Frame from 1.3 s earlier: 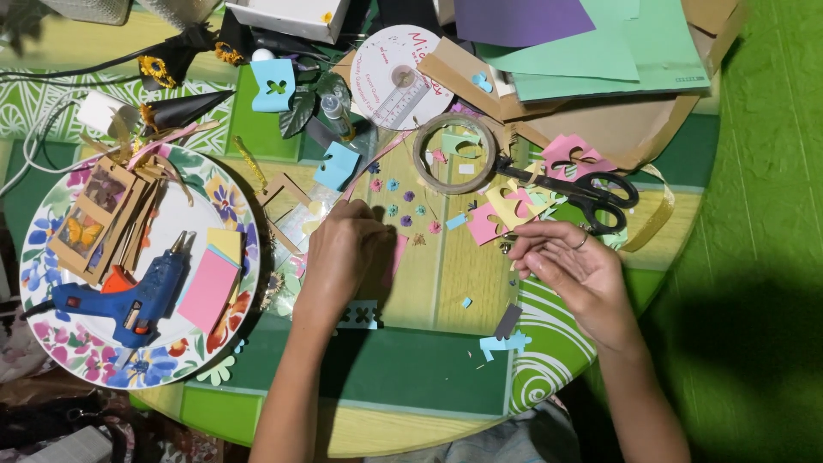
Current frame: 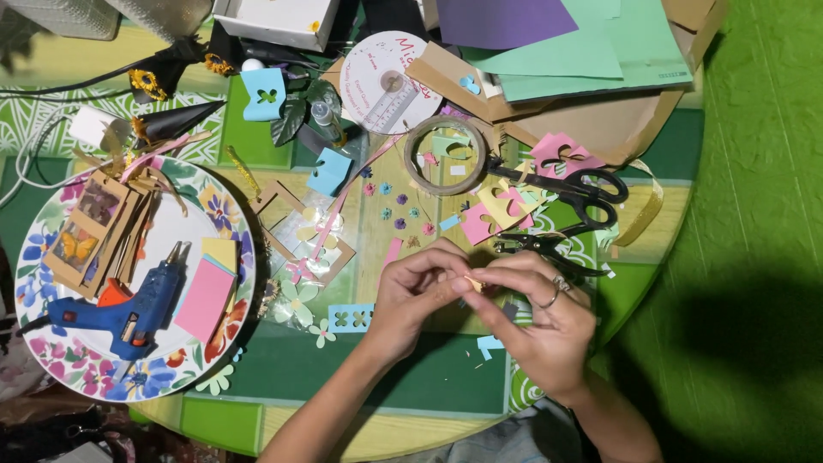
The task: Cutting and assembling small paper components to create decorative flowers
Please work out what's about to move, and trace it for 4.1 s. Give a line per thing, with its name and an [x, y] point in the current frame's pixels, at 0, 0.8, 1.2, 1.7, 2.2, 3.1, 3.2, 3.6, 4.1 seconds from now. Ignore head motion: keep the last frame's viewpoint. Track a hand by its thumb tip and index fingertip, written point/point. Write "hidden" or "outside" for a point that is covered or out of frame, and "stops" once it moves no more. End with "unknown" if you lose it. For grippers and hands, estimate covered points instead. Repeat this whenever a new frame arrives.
small pale yellow paper flower: [473, 283] [482, 276] [474, 277] [464, 265] [454, 255] [448, 265] [446, 262] [455, 279] [465, 282]
black scissors: [563, 186] [563, 186] [563, 186] [563, 186] [563, 186] [596, 209] [598, 222] [476, 351] [470, 337]
left hand: [468, 285]/[469, 278] [473, 281]/[477, 278] [470, 288]/[468, 260] [475, 280]/[475, 266] [447, 264]/[449, 258] [446, 273]/[443, 264] [441, 268]/[441, 262] [448, 287]/[450, 280] [457, 289]/[459, 278]
right hand: [466, 295]/[477, 275] [491, 290]/[477, 264] [491, 281]/[484, 275] [483, 275]/[473, 278] [584, 225]/[587, 197] [647, 240]/[628, 216] [634, 261]/[622, 236] [478, 400]/[463, 339] [474, 383]/[468, 337]

